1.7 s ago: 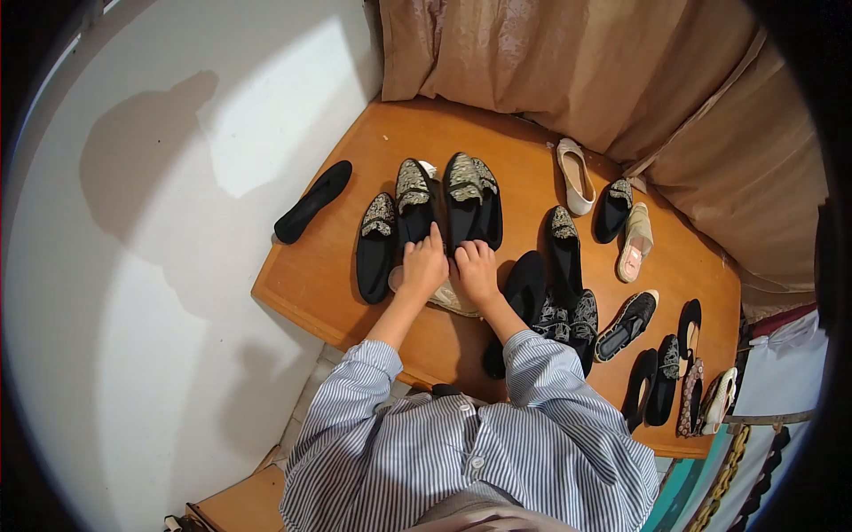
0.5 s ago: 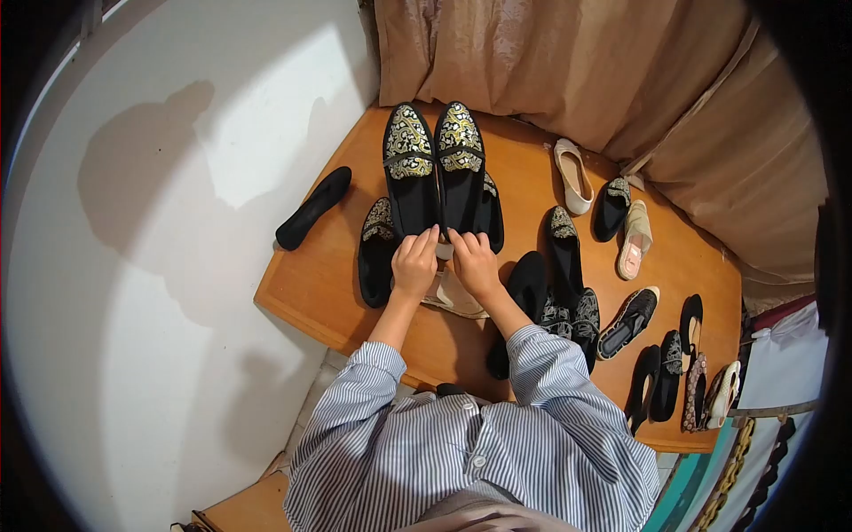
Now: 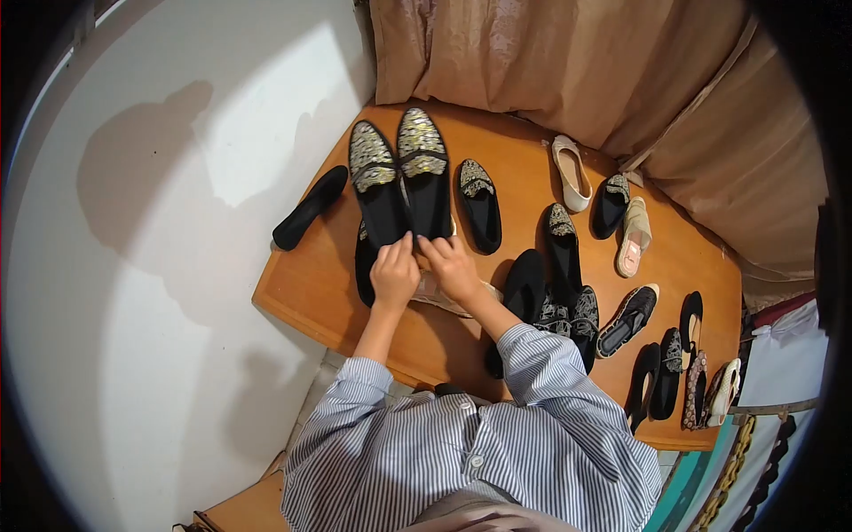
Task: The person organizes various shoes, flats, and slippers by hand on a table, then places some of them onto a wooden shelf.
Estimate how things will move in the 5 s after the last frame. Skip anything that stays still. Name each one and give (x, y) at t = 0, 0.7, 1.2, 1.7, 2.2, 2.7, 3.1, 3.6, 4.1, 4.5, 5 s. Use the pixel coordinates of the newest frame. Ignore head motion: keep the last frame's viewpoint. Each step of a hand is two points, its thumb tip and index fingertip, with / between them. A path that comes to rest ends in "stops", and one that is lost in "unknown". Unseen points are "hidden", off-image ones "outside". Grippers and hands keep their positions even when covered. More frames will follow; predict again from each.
black loafer with gold embroidered toe: (378, 184) (292, 270) (296, 271) (301, 280) (296, 284) (286, 288) (289, 248) (436, 197) (474, 180) (452, 182) (449, 190)
black loafer with gold embroidered toe: (425, 173) (328, 257) (317, 274) (314, 277) (313, 280) (311, 289) (321, 252) (487, 214) (519, 196) (497, 195) (498, 178)
black loafer with gold embroidered toe: (479, 206) (479, 206) (479, 206) (477, 198) (401, 205) (384, 224) (509, 192) (594, 251) (591, 244) stops
left hand: (408, 251)/(408, 234) (330, 295)/(325, 297) (332, 296)/(323, 293) (344, 306)/(333, 297) (333, 305)/(319, 298) (320, 316)/(306, 304) (324, 294)/(310, 274) (457, 250)/(450, 225) (493, 213)/(486, 201) (471, 223)/(464, 209) (551, 258)/(544, 237)
right hand: (433, 258)/(421, 239) (349, 318)/(341, 305) (355, 315)/(341, 308) (479, 241)/(486, 223) (403, 254)/(408, 250) (375, 272)/(378, 268) (506, 249)/(505, 236) (593, 291)/(590, 281) (585, 267)/(592, 271) (586, 286)/(589, 278) (603, 228)/(607, 222)

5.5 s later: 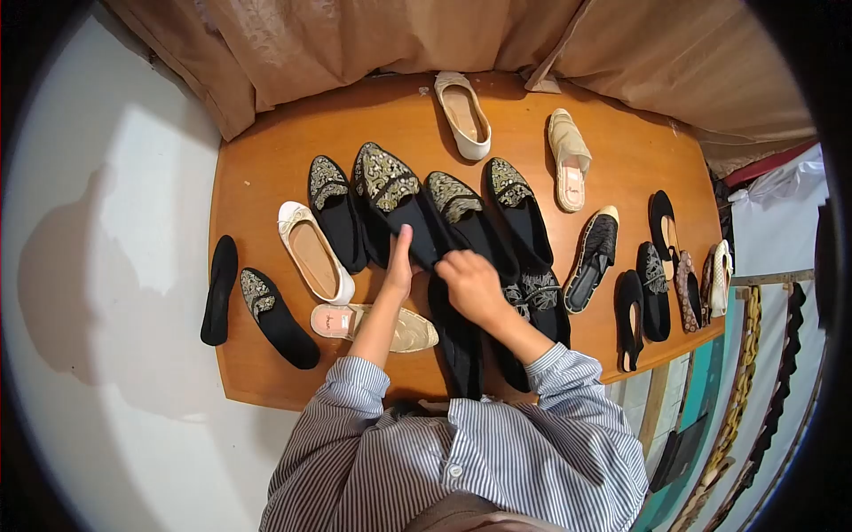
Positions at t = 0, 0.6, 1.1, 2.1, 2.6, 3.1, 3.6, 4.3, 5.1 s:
black loafer with gold embroidered toe: (278, 318) (278, 318) (278, 318) (318, 246) (403, 209) (517, 194) (500, 184) (499, 192) (532, 191)
black loafer with gold embroidered toe: (518, 213) (518, 213) (518, 213) (359, 212) (457, 192) (562, 190) (539, 179) (541, 184) (577, 195)
black loafer with gold embroidered toe: (469, 222) (463, 194) (461, 201) (461, 201) (461, 201) (461, 201) (461, 201) (456, 201) (480, 185)
black loafer with gold embroidered toe: (399, 203) (414, 216) (421, 202) (416, 206) (416, 206) (416, 206) (416, 206) (412, 192) (429, 167)
left hand: (408, 228)/(425, 229) (401, 244)/(393, 222) (423, 226)/(398, 211) (306, 288)/(292, 271) (398, 255)/(374, 227) (511, 224)/(500, 203) (495, 268)/(504, 240) (450, 220)/(426, 207) (460, 200)/(447, 183)
right hand: (450, 276)/(446, 270) (468, 246)/(471, 233) (496, 237)/(500, 224) (398, 289)/(386, 273) (458, 283)/(449, 258) (545, 247)/(544, 226) (533, 227)/(529, 220) (508, 203)/(529, 203) (548, 210)/(564, 206)

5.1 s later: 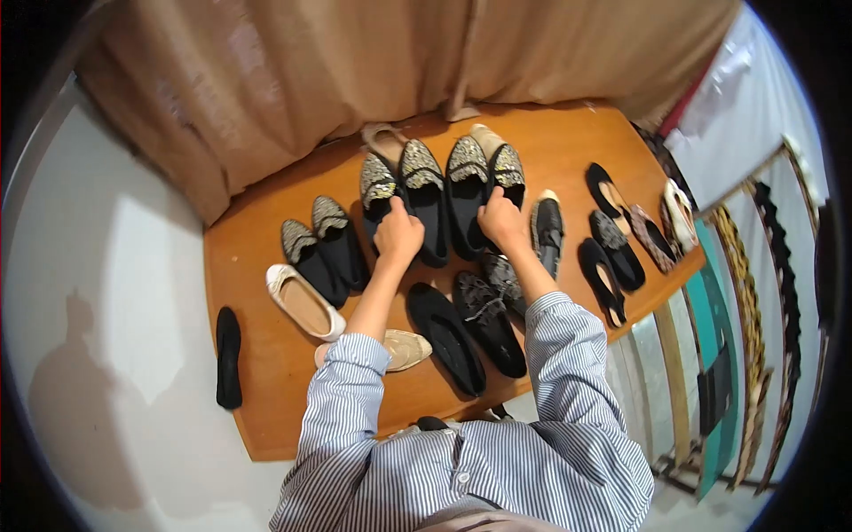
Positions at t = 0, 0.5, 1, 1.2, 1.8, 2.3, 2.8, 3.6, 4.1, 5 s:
black loafer with gold embroidered toe: (467, 196) (708, 305) (754, 412) (776, 395) (805, 300) (800, 254) (793, 236) (794, 238) stops
black loafer with gold embroidered toe: (506, 186) (726, 324) (753, 434) (775, 413) (809, 315) (804, 272) (799, 251) stops
black loafer with gold embroidered toe: (423, 202) (670, 270) (747, 378) (768, 356) (780, 249) (772, 209) stops
black loafer with gold embroidered toe: (379, 197) (663, 251) (758, 359) (778, 337) (786, 233) (773, 192) (764, 190) stops
left hand: (410, 217)/(398, 208) (673, 282)/(672, 264) (754, 380)/(758, 369) (778, 351)/(781, 343) (794, 251)/(794, 243) (786, 207)/(785, 199) (780, 205)/(777, 195) (792, 213)/(789, 205) (785, 248)/(791, 238) (757, 171)/(756, 160)
right hand: (485, 205)/(499, 198) (705, 314)/(711, 313) (748, 425)/(750, 424) (770, 408)/(772, 407) (803, 304)/(802, 302) (799, 257)/(798, 255) (791, 243)/(789, 242) (794, 245)/(793, 245) (795, 241)/(794, 246) (753, 169)/(751, 158)

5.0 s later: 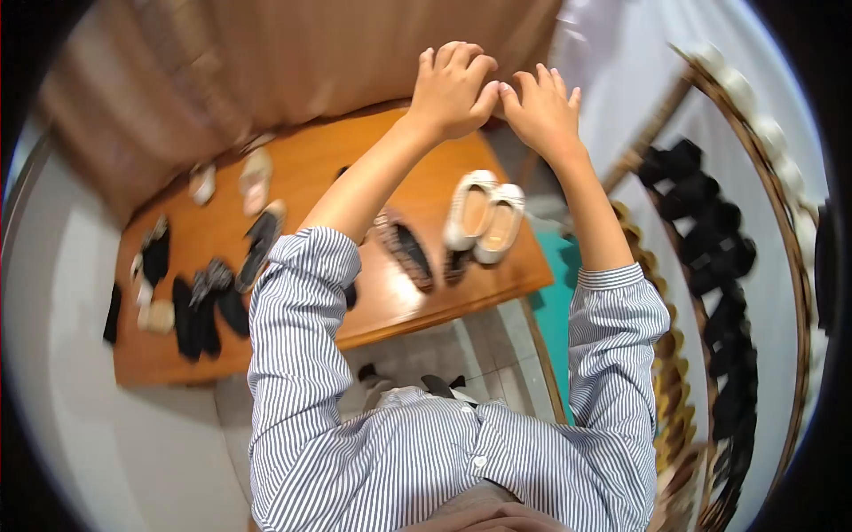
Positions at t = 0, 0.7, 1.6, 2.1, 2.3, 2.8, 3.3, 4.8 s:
black loafer with gold embroidered toe: (150, 259) (150, 259) (149, 259) (158, 241) (155, 239) (162, 246) (229, 166) (758, 327)
black loafer with gold embroidered toe: (161, 245) (161, 245) (165, 244) (179, 232) (175, 228) (183, 243) (262, 175) (753, 360)
black loafer with silver pattern: (206, 309) (206, 309) (206, 310) (201, 294) (198, 270) (209, 262) (298, 219) (750, 396)
black loafer with silver pattern: (229, 298) (229, 298) (227, 289) (217, 270) (215, 249) (225, 243) (343, 214) (756, 418)
left hand: (492, 85)/(489, 66) (142, 249)/(138, 242) (156, 260)/(157, 262) (163, 257)/(163, 252) (159, 257)/(159, 251) (164, 269)/(164, 261) (226, 208)/(230, 197) (754, 351)/(754, 335)
right hand: (505, 89)/(524, 76) (146, 250)/(149, 234) (205, 315)/(222, 297) (203, 286)/(209, 284) (197, 263)/(204, 260) (206, 254)/(215, 251) (302, 208)/(326, 194) (762, 408)/(765, 403)

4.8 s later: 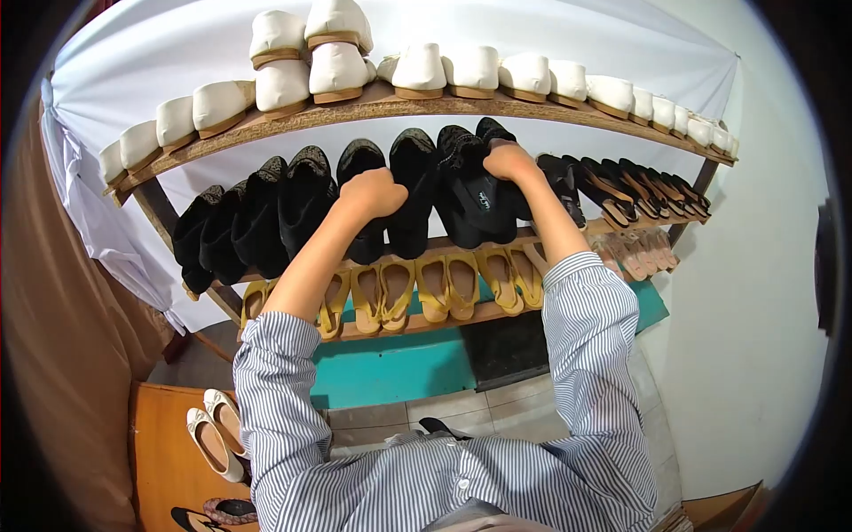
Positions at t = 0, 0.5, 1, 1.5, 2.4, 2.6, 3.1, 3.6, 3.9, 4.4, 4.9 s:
black loafer with silver pattern: (469, 184) (460, 168) (464, 177) (461, 178) (461, 172) (463, 170) (452, 172) (457, 163) stops
black loafer with silver pattern: (507, 165) (497, 166) (497, 173) (499, 172) (497, 166) (494, 164) (481, 175) (482, 172) (481, 170) (482, 160) (482, 160)
left hand: (393, 193)/(383, 184) (390, 175)/(371, 158) (391, 181)/(368, 150) (397, 168)/(364, 148) (417, 167)/(390, 175) (411, 157)/(387, 168) (403, 168)/(383, 178) (400, 175)/(374, 167) (384, 168)/(366, 154) (365, 184)/(365, 163) (396, 202)/(404, 170)
right hand: (492, 161)/(492, 153) (478, 150)/(483, 145) (464, 167)/(482, 164) (462, 155)/(488, 158) (478, 154)/(480, 153) (475, 153)/(475, 150) (449, 169)/(460, 162) (453, 147)/(480, 163) (451, 146)/(472, 153) (401, 203)/(386, 177) (422, 214)/(419, 198)

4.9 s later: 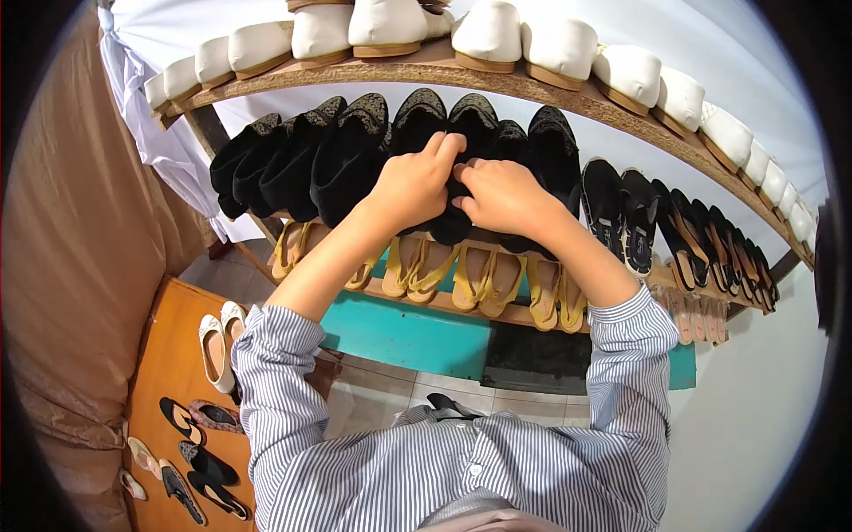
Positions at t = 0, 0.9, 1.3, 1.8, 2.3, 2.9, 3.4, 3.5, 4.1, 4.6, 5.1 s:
left hand: (438, 182)/(455, 149) (230, 291)/(209, 265) (176, 453)/(163, 444) (227, 496)/(214, 490) (214, 507)/(203, 497) outside outside outside unknown
right hand: (464, 203)/(468, 183) (246, 284)/(222, 262) (182, 450)/(168, 440) (225, 497)/(214, 488) (218, 497)/(212, 491) outside outside outside outside outside outside

